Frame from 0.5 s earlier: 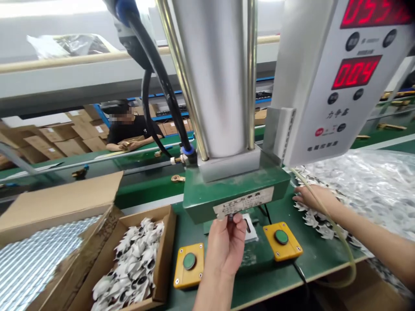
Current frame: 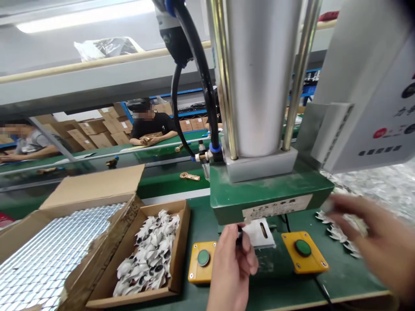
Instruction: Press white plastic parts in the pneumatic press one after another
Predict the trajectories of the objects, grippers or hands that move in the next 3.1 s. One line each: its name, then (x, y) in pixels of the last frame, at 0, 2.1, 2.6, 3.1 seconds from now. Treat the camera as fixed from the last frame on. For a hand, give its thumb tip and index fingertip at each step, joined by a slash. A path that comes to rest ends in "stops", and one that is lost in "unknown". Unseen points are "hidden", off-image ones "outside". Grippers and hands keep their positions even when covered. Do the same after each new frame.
stack of metal rings: (239, 236) hidden (235, 263) (239, 250)
white plastic impeller: (327, 206) (245, 215) (261, 222) (277, 233)
right hand: (324, 214)/(318, 198) (303, 245)/(296, 240) (261, 228)/(260, 210) (276, 233)/(269, 229)

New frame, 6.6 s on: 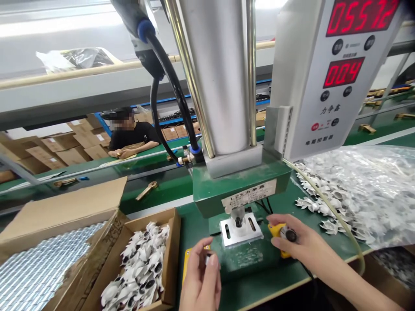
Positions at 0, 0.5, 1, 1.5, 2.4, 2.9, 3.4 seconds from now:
stack of metal rings: (208, 258) hidden hidden hidden (214, 306) hidden hidden
white plastic impeller: (289, 233) (240, 221) (240, 221) (240, 221) (232, 235) (227, 244) hidden
right hand: (275, 234)/(270, 220) (259, 222)/(255, 208) (289, 249)/(282, 234) (288, 247)/(281, 234) unknown

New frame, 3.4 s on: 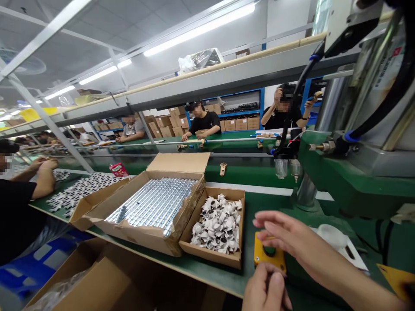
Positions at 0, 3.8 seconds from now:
right hand: (265, 220)/(258, 217) (338, 224)/(345, 246)

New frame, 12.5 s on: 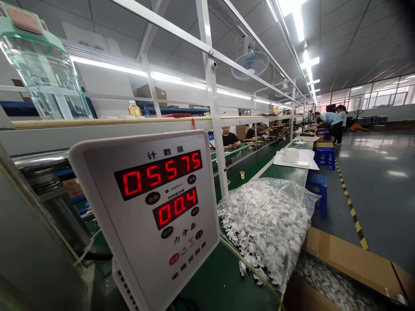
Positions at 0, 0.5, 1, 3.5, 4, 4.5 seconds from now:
white plastic impeller: hidden hidden hidden (229, 290) (223, 305) outside

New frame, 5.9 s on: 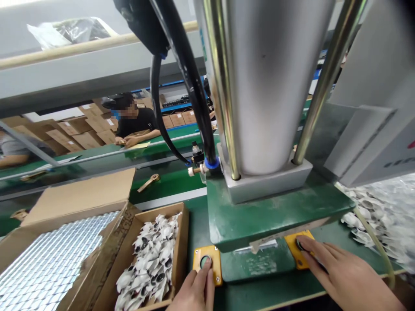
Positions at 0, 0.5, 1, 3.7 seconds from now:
stack of metal rings: hidden (208, 288) (225, 288) hidden
right hand: (307, 261)/(300, 243) (288, 235)/(287, 239) (247, 238)/(263, 251) (304, 244)/(294, 224)

